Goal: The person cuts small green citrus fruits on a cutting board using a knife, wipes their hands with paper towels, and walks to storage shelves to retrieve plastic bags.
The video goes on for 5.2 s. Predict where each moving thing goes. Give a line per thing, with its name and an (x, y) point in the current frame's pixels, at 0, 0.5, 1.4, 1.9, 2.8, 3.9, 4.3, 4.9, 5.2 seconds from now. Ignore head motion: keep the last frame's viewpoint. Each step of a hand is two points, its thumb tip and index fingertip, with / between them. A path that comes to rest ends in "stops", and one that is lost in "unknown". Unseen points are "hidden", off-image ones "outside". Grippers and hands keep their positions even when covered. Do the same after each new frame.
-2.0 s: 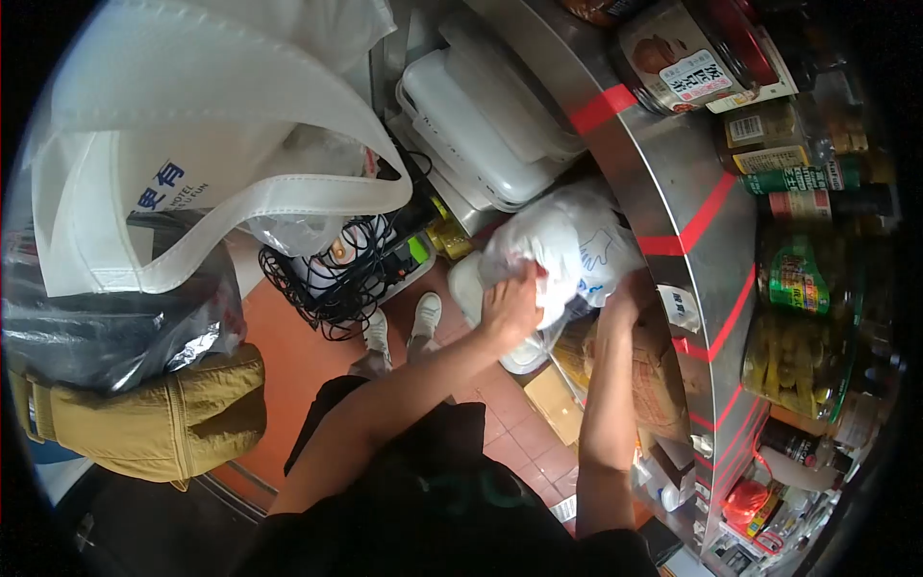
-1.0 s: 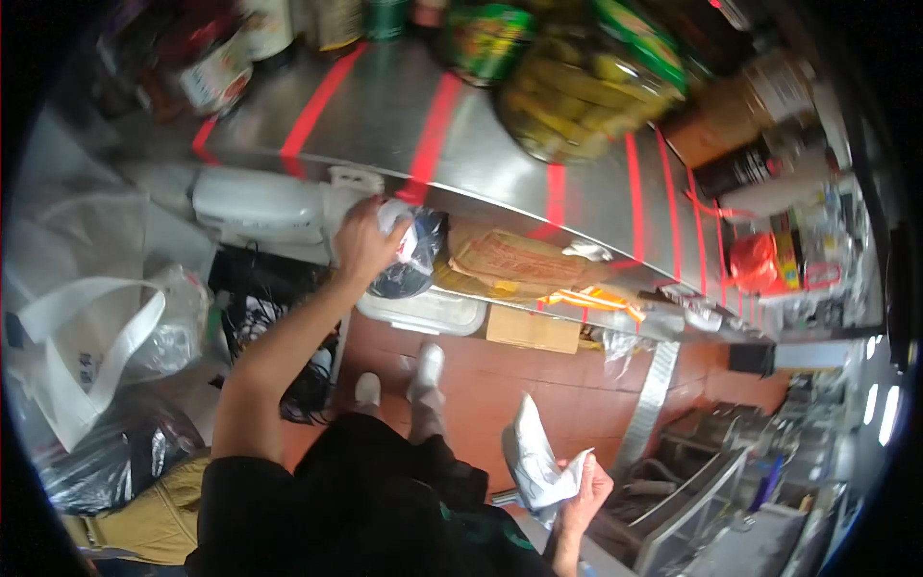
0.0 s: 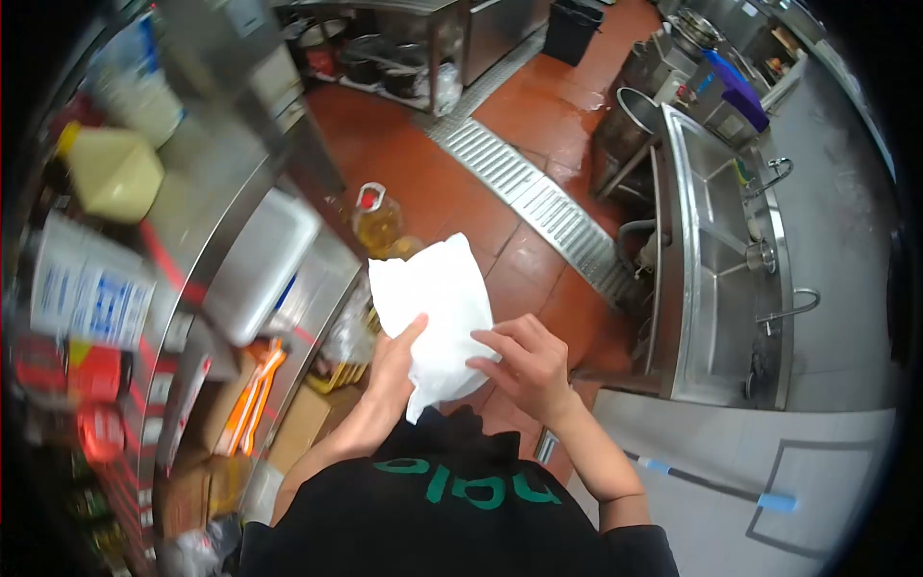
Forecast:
white plastic glove packet with blue print: (433, 317) (604, 127) (601, 5) outside outside outside outside outside outside
left hand: (428, 313)/(434, 305) (604, 108)/(594, 94) outside outside outside outside outside outside outside
right hand: (468, 377)/(475, 337) (626, 113)/(624, 109) outside outside outside outside outside outside outside

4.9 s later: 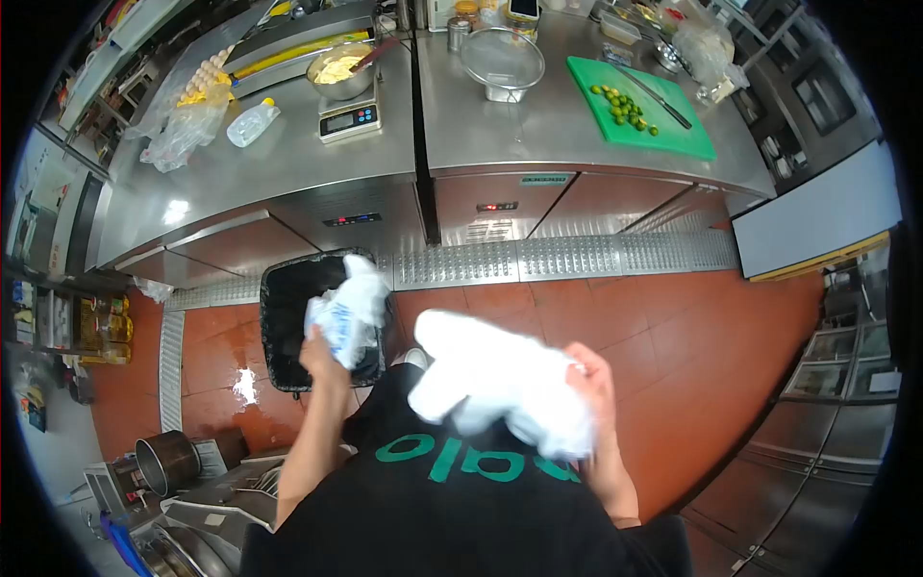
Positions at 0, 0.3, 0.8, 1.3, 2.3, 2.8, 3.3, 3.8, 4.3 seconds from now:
white plastic glove packet with blue print: (348, 313) (311, 306) (304, 312) (304, 312) hidden hidden hidden hidden hidden
stack of disposable plastic gloves: (500, 379) (504, 259) (481, 147) (504, 80) outside outside hidden hidden hidden
left hand: (319, 322)/(329, 324) (271, 320)/(287, 329) (256, 308)/(251, 318) (495, 99)/(495, 100) outside outside outside/(443, 4) (442, 2)/(447, 12) (443, 9)/(449, 17)
right hand: (565, 369)/(558, 373) (564, 250)/(542, 263) (525, 156)/(523, 156) (554, 132)/(535, 117) outside unknown

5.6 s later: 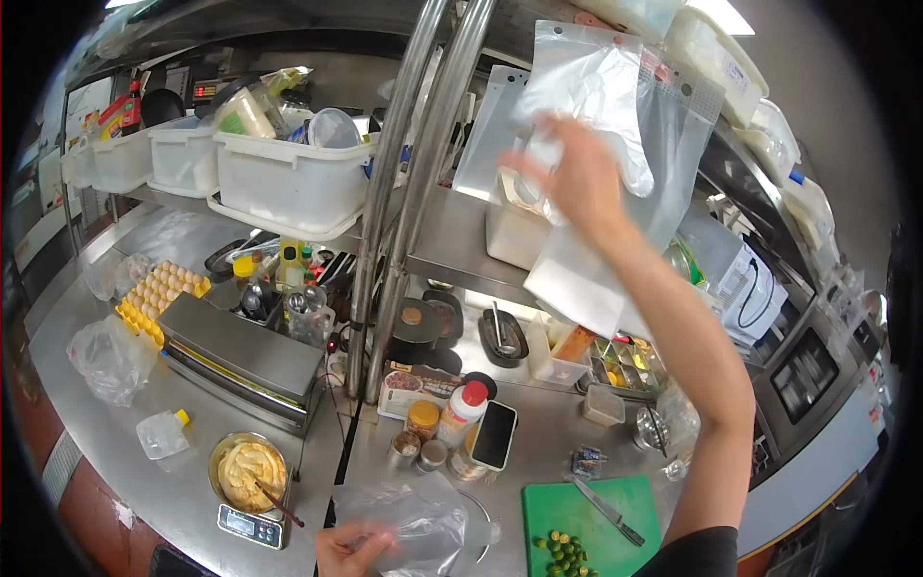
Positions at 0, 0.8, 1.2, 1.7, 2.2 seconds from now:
single clear disposable glove: (408, 527) (401, 561) outside outside (584, 572)
single clear disposable glove: hidden (493, 477) (543, 530) (540, 544) (540, 544)
left hand: (392, 538)/(392, 533) (370, 567)/(370, 564) outside outside outside
right hand: (505, 164)/(541, 121) (548, 464)/(545, 462) (574, 540)/(574, 527) outside outside

